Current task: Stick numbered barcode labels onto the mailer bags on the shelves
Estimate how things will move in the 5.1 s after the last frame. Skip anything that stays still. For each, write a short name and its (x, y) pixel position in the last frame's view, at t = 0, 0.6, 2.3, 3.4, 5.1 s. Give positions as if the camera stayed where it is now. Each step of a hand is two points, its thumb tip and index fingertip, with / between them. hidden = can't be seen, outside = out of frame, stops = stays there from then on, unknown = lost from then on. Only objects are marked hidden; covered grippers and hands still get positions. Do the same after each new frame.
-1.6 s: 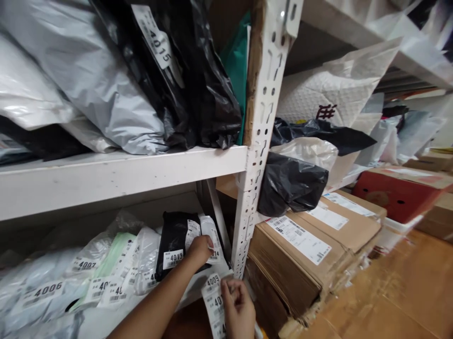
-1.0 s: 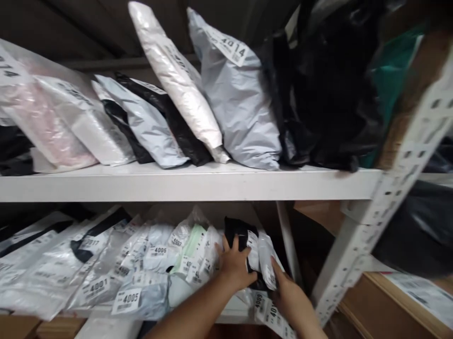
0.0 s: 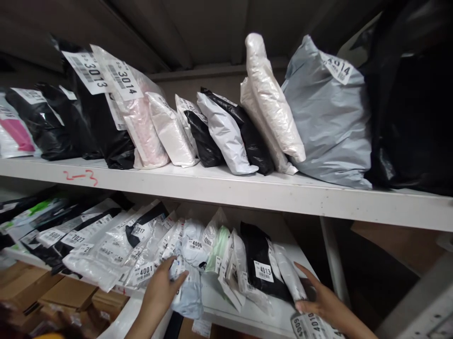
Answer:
pale blue mailer bag 4005: (187, 290) (194, 267) hidden hidden (191, 272)
small white mailer bag: (289, 272) (288, 273) (299, 287) stops
left hand: (182, 271)/(177, 259) (188, 251)/(188, 233) unknown
right hand: (297, 299)/(292, 263) (293, 281)/(291, 268) unknown

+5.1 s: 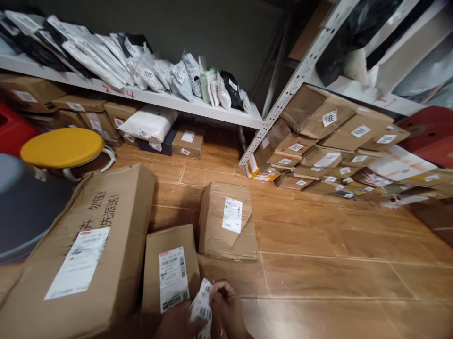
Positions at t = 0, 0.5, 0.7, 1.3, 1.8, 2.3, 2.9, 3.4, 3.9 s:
strip of numbered barcode labels: (202, 306) outside outside outside outside outside outside outside outside
left hand: (200, 320)/(199, 317) outside outside (184, 321)/(183, 328) (180, 313)/(181, 318) (176, 306)/(173, 320) (169, 315)/(167, 319) outside outside
right hand: (214, 284)/(214, 290) (229, 259)/(234, 262) (225, 262)/(229, 269) (179, 325)/(184, 318) (181, 310)/(185, 305) (179, 300)/(184, 302) (168, 306)/(173, 306) unknown

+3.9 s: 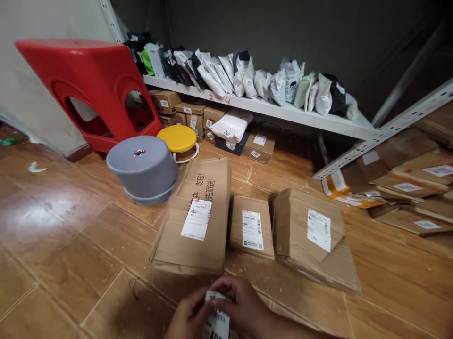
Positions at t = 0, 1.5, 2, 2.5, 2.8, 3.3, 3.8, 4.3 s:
strip of numbered barcode labels: (217, 318) hidden (164, 283) (236, 278) (374, 233) hidden hidden hidden

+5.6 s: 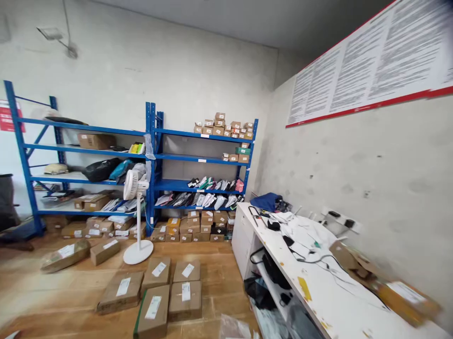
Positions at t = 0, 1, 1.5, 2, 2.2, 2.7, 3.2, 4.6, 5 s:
strip of numbered barcode labels: hidden hidden hidden hidden (206, 203) (202, 201) (199, 200) (195, 200) (194, 202)

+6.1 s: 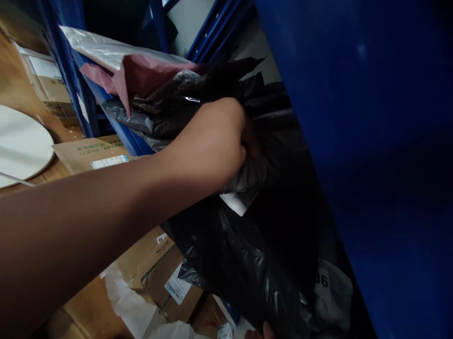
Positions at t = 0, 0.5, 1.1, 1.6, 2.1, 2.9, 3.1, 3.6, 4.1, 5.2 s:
strip of numbered barcode labels: hidden hidden outside outside outside outside outside outside (241, 337) (232, 265)
dark grey mailer bag: (251, 169) (252, 170) (222, 240) (222, 240) (222, 240) (222, 240) (222, 240) (222, 240) (222, 240) hidden
left hand: (237, 146)/(261, 158) (236, 151)/(256, 158) (234, 299)/(236, 277) outside (277, 324)/(248, 333) (258, 320)/(240, 321) (272, 275)/(238, 302) (292, 294)/(266, 289) (261, 287)/(242, 315) (236, 230)/(238, 243)

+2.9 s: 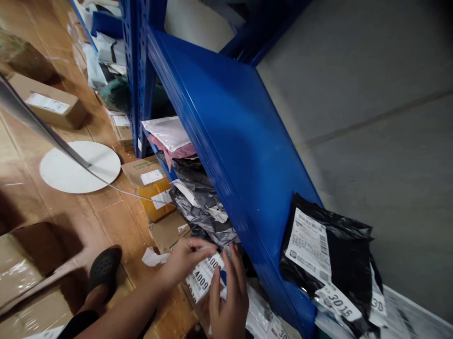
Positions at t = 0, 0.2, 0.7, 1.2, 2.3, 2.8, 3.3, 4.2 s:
strip of numbered barcode labels: (205, 275) (216, 275) (216, 263) (217, 267) (217, 238) (216, 240) (218, 245) (204, 229)
left hand: (217, 250)/(214, 255) (230, 239)/(215, 251) (230, 242)/(229, 247) (229, 249)/(219, 261) (219, 220)/(222, 228) (218, 223)/(219, 232) (219, 227)/(213, 236) (204, 227)/(201, 230)
right hand: (219, 273)/(223, 256) (228, 252)/(228, 247) (230, 249)/(229, 248) (233, 247)/(234, 251) (227, 240)/(221, 231) unknown

